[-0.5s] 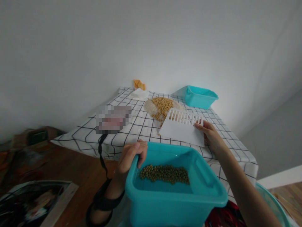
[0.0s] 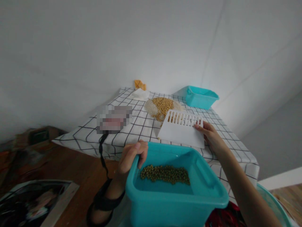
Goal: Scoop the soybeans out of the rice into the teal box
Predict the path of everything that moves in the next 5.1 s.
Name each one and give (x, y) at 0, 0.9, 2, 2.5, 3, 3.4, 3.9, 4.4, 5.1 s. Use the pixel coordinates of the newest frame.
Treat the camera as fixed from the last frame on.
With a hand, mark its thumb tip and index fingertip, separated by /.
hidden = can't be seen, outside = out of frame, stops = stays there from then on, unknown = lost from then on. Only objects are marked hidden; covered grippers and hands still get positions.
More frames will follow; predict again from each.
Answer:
white slotted plastic scraper: (183, 129) (187, 122) (184, 128) (181, 131) (180, 131) (182, 129) (180, 128) (191, 118) (187, 121)
left hand: (139, 142)/(137, 170) (139, 142)/(137, 170) (139, 144)/(136, 172) (140, 146)/(136, 173) (139, 148)/(136, 173) (137, 154)/(137, 173) (138, 158)/(137, 175) (139, 141)/(137, 169) (145, 140)/(141, 169)
right hand: (194, 126)/(192, 126) (198, 122)/(196, 120) (196, 125)/(193, 122) (193, 128)/(191, 127) (192, 129)/(190, 128) (192, 127)/(190, 126) (193, 128)/(190, 126) (202, 120)/(200, 118) (198, 122)/(196, 121)

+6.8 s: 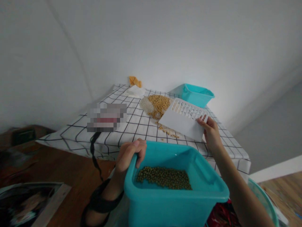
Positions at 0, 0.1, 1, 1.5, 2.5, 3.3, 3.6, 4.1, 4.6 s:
white slotted plastic scraper: (185, 119) (186, 117) (193, 133) (188, 124) (182, 126) stops
left hand: (139, 140)/(135, 169) (139, 142)/(137, 170) (139, 159)/(141, 183) (132, 145)/(134, 176) (134, 135)/(132, 166) (129, 140)/(131, 172) (135, 136)/(132, 168) (134, 136)/(133, 170) (136, 132)/(135, 163)
right hand: (198, 119)/(196, 117) (199, 118)/(197, 116) (206, 131)/(204, 130) (200, 123)/(198, 121) (194, 124)/(193, 123) stops

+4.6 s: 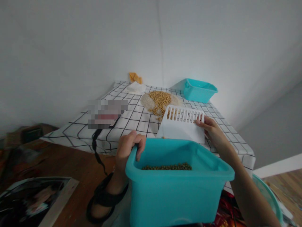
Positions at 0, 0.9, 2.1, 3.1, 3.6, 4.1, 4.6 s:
teal plastic box: (177, 180) (179, 180) (178, 180) (176, 178) (176, 174) (177, 176) (177, 178)
white slotted plastic scraper: (183, 124) (188, 118) (182, 124) (172, 127) (176, 124) (173, 124) (177, 118)
right hand: (195, 122)/(194, 121) (199, 118)/(198, 116) (195, 122)/(192, 121) (184, 119)/(181, 120) (188, 121)/(185, 120) (183, 122)/(180, 121) (188, 117)/(185, 117)

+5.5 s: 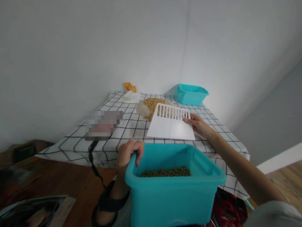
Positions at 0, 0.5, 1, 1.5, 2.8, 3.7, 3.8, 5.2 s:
white slotted plastic scraper: (172, 122) (174, 117) (172, 120) (172, 122) (174, 121) (171, 125) (173, 123) (188, 118)
left hand: (135, 136)/(137, 165) (134, 136)/(137, 164) (135, 136)/(137, 164) (134, 138)/(136, 165) (131, 146)/(135, 174) stops
right hand: (182, 121)/(180, 120) (184, 116)/(183, 115) (182, 118)/(182, 117) (182, 119)/(181, 118) (185, 118)/(183, 116) (182, 122)/(180, 120) (183, 121)/(182, 119) (197, 113)/(194, 111)

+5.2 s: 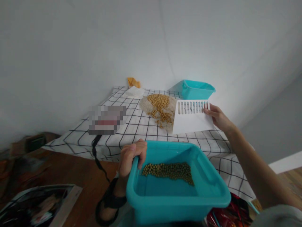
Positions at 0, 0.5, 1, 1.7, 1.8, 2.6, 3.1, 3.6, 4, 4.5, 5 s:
teal plastic box: (175, 182) (175, 182) (175, 183) (175, 183) (176, 182) (177, 182) (176, 182) (177, 182) (177, 182) (177, 182) (153, 183)
white slotted plastic scraper: (193, 116) (192, 122) (192, 119) (180, 128) (179, 128) (180, 114) (177, 121) (181, 103) (181, 109) stops
left hand: (135, 142)/(137, 170) (135, 143)/(137, 171) (135, 143)/(138, 170) (136, 143)/(138, 170) (136, 143)/(138, 171) (135, 143)/(139, 171) (136, 143)/(138, 171) (136, 142)/(137, 171) (135, 143)/(138, 171) (135, 143)/(137, 171) (111, 142)/(115, 173)
right hand: (203, 110)/(199, 109) (200, 115)/(194, 112) (203, 113)/(199, 112) (191, 126)/(187, 123) (190, 125)/(186, 123) (190, 112)/(188, 110) (190, 120)/(187, 118) (191, 104)/(190, 101) (189, 108)/(189, 106) stops

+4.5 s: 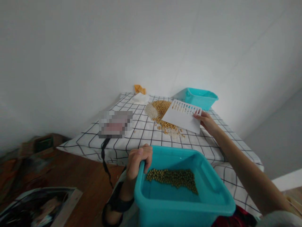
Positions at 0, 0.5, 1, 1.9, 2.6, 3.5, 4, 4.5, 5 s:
teal plastic box: (182, 187) (158, 188) (144, 188) (153, 186) (187, 187) (186, 187) (184, 186) (182, 186) (176, 184)
white slotted plastic scraper: (184, 116) (184, 116) (178, 116) (159, 122) (180, 128) (189, 114) (183, 118) (183, 118) (182, 121)
left hand: (142, 147)/(143, 175) (120, 145)/(123, 176) (104, 141)/(107, 172) (114, 140)/(114, 172) (149, 142)/(147, 172) (147, 144)/(145, 173) (146, 144)/(144, 173) (144, 144)/(143, 173) (139, 143)/(140, 172)
right hand: (192, 116)/(191, 114) (193, 115)/(192, 113) (187, 113)/(185, 111) (171, 119)/(167, 116) (189, 126)/(188, 124) (198, 114)/(197, 112) (193, 117)/(191, 115) (193, 118)/(191, 116) (193, 120)/(190, 119)

